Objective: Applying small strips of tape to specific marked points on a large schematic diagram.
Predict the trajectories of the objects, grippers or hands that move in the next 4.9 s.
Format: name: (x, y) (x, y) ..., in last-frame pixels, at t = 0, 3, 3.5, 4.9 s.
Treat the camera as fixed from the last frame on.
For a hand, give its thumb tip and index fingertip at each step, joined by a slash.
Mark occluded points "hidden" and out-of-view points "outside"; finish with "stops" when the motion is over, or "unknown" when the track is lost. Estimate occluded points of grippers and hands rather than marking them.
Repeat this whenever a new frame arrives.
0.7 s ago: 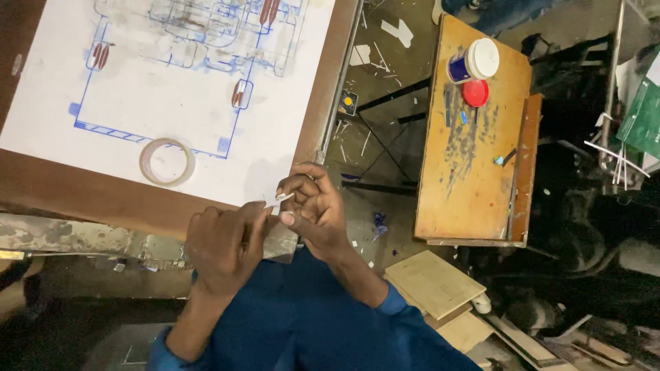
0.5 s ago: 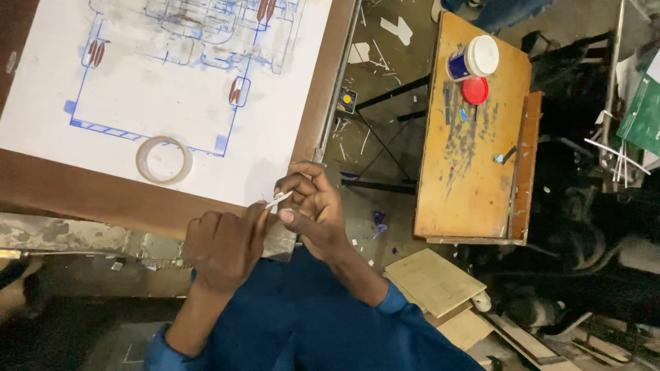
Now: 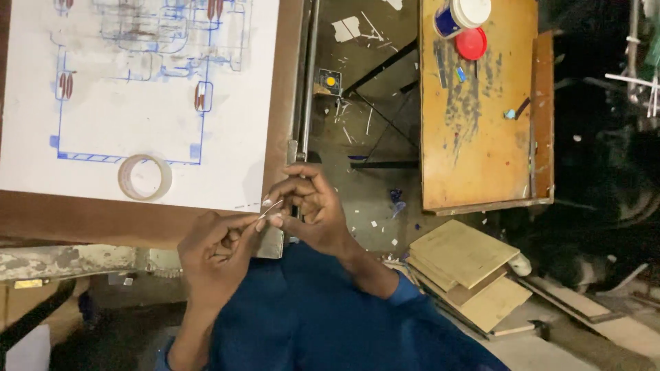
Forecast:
short brown-and-white tape strip: (270, 209) hidden (364, 136) (332, 175)
left hand: (260, 222)/(255, 210) (296, 122)/(291, 125) (345, 143)/(348, 134) (317, 181)/(316, 174)
right hand: (277, 218)/(287, 169) (407, 55)/(411, 29) (369, 143)/(381, 94) (342, 179)/(354, 138)

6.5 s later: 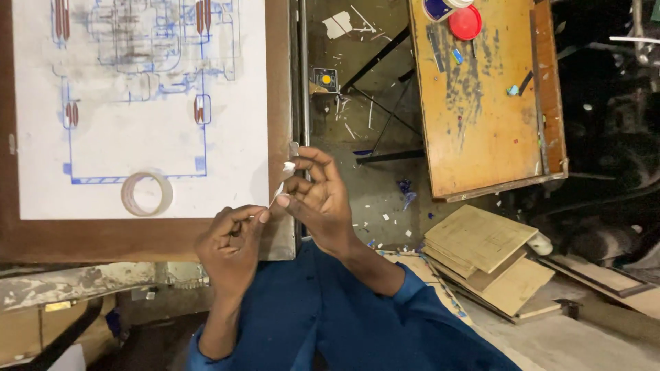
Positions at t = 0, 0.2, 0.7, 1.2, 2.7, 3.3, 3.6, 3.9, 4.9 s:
short brown-and-white tape strip: (275, 196) (275, 203) (276, 203) (275, 207) (274, 203) (278, 213) (261, 226) (261, 230) (264, 203)
left hand: (264, 213)/(260, 205) (260, 214)/(256, 210) (264, 216)/(259, 213) (268, 219)/(264, 218) (264, 219)/(260, 216) (263, 230)/(262, 229) (253, 237)/(248, 238) (250, 244)/(241, 243) (256, 220)/(253, 216)
right hand: (282, 200)/(299, 151) (280, 208)/(292, 155) (275, 214)/(277, 173) (285, 207)/(288, 169) (292, 198)/(300, 152) (290, 200)/(292, 165) (271, 219)/(271, 174) (263, 232)/(253, 194) (270, 201)/(283, 158)

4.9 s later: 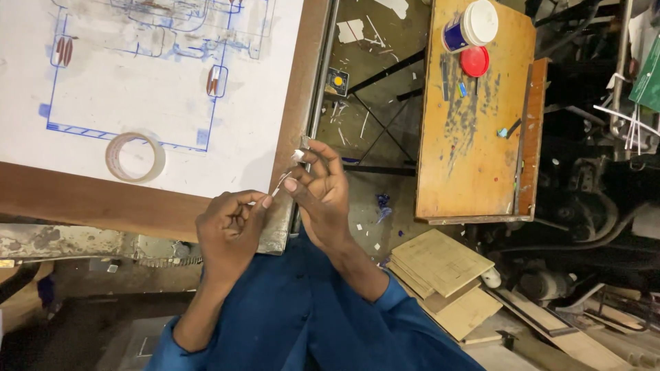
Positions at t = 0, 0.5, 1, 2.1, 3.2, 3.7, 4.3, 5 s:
short brown-and-white tape strip: (279, 184) (281, 179) (278, 180) (279, 179) (212, 82) (230, 91) (241, 93) (240, 99)
left hand: (266, 200)/(263, 196) (272, 200)/(267, 194) (269, 198)/(265, 196) (242, 207)/(235, 209) (239, 149)/(236, 142) (258, 139)/(255, 134) (257, 133)/(254, 129) (257, 130)/(254, 117)
right hand: (287, 184)/(309, 143) (289, 181)/(310, 143) (290, 189)/(307, 144) (287, 174)/(304, 137) (243, 97)/(239, 58) (255, 98)/(250, 69) (259, 95)/(258, 69) (258, 97)/(253, 74)

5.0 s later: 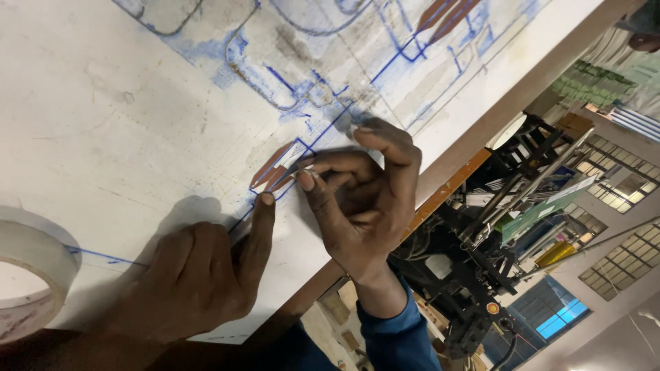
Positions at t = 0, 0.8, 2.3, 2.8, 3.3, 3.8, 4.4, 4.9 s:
short brown-and-white tape strip: (288, 179) (272, 176) outside stops
left hand: (250, 234)/(259, 193) (234, 232)/(251, 194) (135, 317)/(132, 271) (108, 317)/(114, 253) (104, 354)/(116, 302) (140, 334)/(110, 333) outside (160, 366)/(160, 353)
right hand: (312, 172)/(360, 138) (299, 148)/(367, 105) outside outside outside outside outside (634, 200)/outside

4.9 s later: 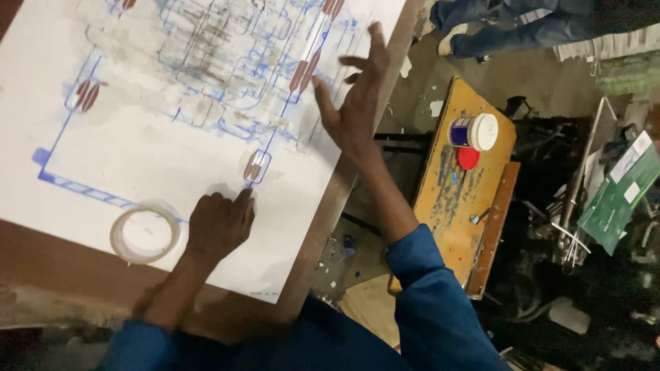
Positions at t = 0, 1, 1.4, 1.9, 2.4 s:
left hand: (251, 201)/(247, 189) (256, 203)/(252, 177) (269, 197)/(264, 176) (279, 224)/(273, 215) (293, 278)/(277, 248)
right hand: (313, 81)/(371, 40) (254, 165)/(284, 98) (275, 139)/(300, 85) (406, 121)/(486, 80) (392, 194)/(459, 167)

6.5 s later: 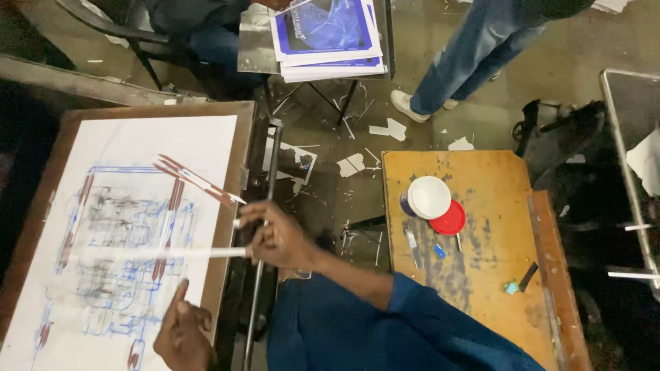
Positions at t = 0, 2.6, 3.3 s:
long white pointed tape strip: (165, 253) (252, 227) (244, 215)
left hand: (184, 299)/(183, 285) (233, 236)/(245, 250) (224, 209)/(234, 209)
right hand: (248, 250)/(244, 210) (395, 186)/(402, 153) (400, 196)/(407, 169)

